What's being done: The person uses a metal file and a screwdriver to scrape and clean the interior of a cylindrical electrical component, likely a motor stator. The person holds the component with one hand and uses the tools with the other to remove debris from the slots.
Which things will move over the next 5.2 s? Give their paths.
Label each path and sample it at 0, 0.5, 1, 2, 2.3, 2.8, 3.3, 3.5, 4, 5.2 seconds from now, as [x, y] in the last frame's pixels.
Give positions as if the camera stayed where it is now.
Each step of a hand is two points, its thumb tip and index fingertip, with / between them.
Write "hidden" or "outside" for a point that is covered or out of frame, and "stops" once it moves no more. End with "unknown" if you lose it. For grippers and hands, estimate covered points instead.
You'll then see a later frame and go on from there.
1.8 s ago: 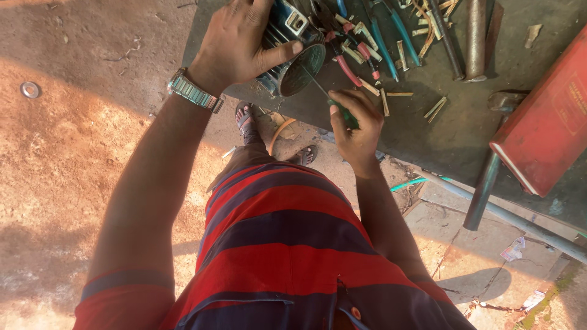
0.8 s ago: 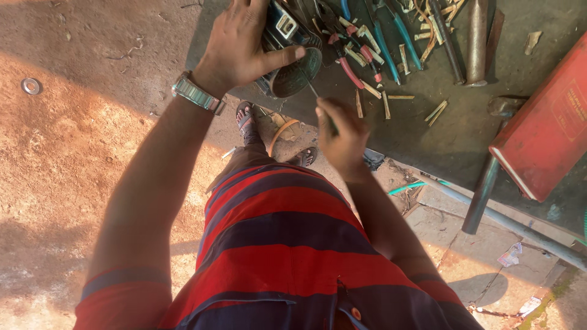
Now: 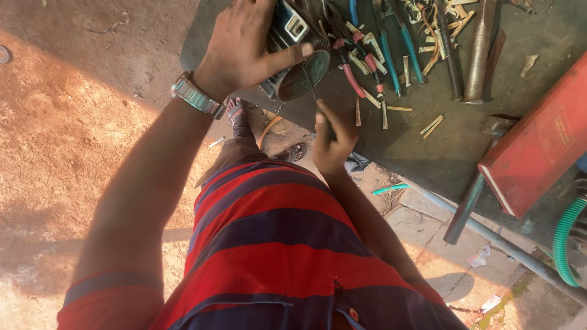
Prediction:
cylindrical finned motor stator housing: [292, 57] [294, 54] [300, 53] [285, 55] [284, 52] [283, 52] [291, 56] [296, 56] [302, 63] [292, 56]
green-handled screwdriver: [319, 106] [333, 108] [333, 102] [329, 92] [327, 88] [329, 91] [335, 96] [342, 90] [358, 102] [345, 101]
left hand: [300, 53]/outside [312, 48]/outside [315, 51]/outside [301, 53]/[287, 9] [303, 45]/[285, 11] [301, 50]/[279, 19] [307, 54]/[286, 20] [311, 54]/[288, 17] [321, 67]/[301, 28] [307, 53]/[285, 21]
right hand: [319, 112]/[321, 98] [332, 110]/[333, 98] [329, 107]/[330, 95] [346, 98]/[344, 92] [359, 103]/[360, 117] [367, 92]/[366, 111] [374, 94]/[366, 118] [384, 83]/[381, 107] [413, 100]/[404, 123] [381, 103]/[374, 120]

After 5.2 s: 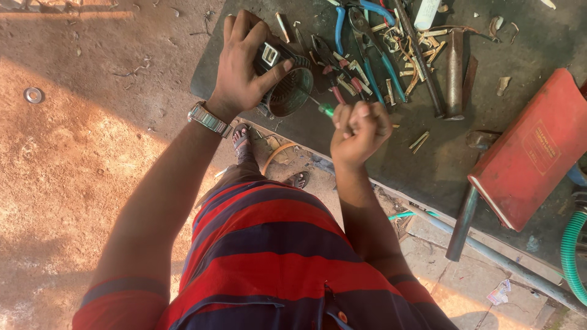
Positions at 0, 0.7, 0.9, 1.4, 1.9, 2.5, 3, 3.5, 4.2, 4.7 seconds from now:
cylindrical finned motor stator housing: [278, 73] [278, 71] [277, 71] [273, 72] [287, 69] [294, 55] [277, 65] [272, 68] [274, 54] [268, 49]
green-handled screwdriver: [327, 111] [316, 110] [315, 110] [309, 110] [321, 114] [336, 105] [308, 104] [307, 99] [321, 91] [334, 61]
left hand: [290, 69]/[271, 44] [292, 67]/[275, 38] [295, 64]/[269, 34] [294, 61]/[278, 52] [315, 61]/[297, 38] [316, 44]/[306, 16] [298, 48]/[293, 19] [294, 61]/[286, 40] [283, 19]/[271, 7] [274, 6]/outside
right hand: [360, 112]/[356, 128] [343, 121]/[338, 135] [346, 123]/[341, 136] [342, 121]/[334, 138] [356, 120]/[349, 137] [389, 95]/[381, 107] [337, 100]/[341, 125] [340, 80]/[339, 102] [345, 83]/[347, 83] [383, 48]/[364, 62]

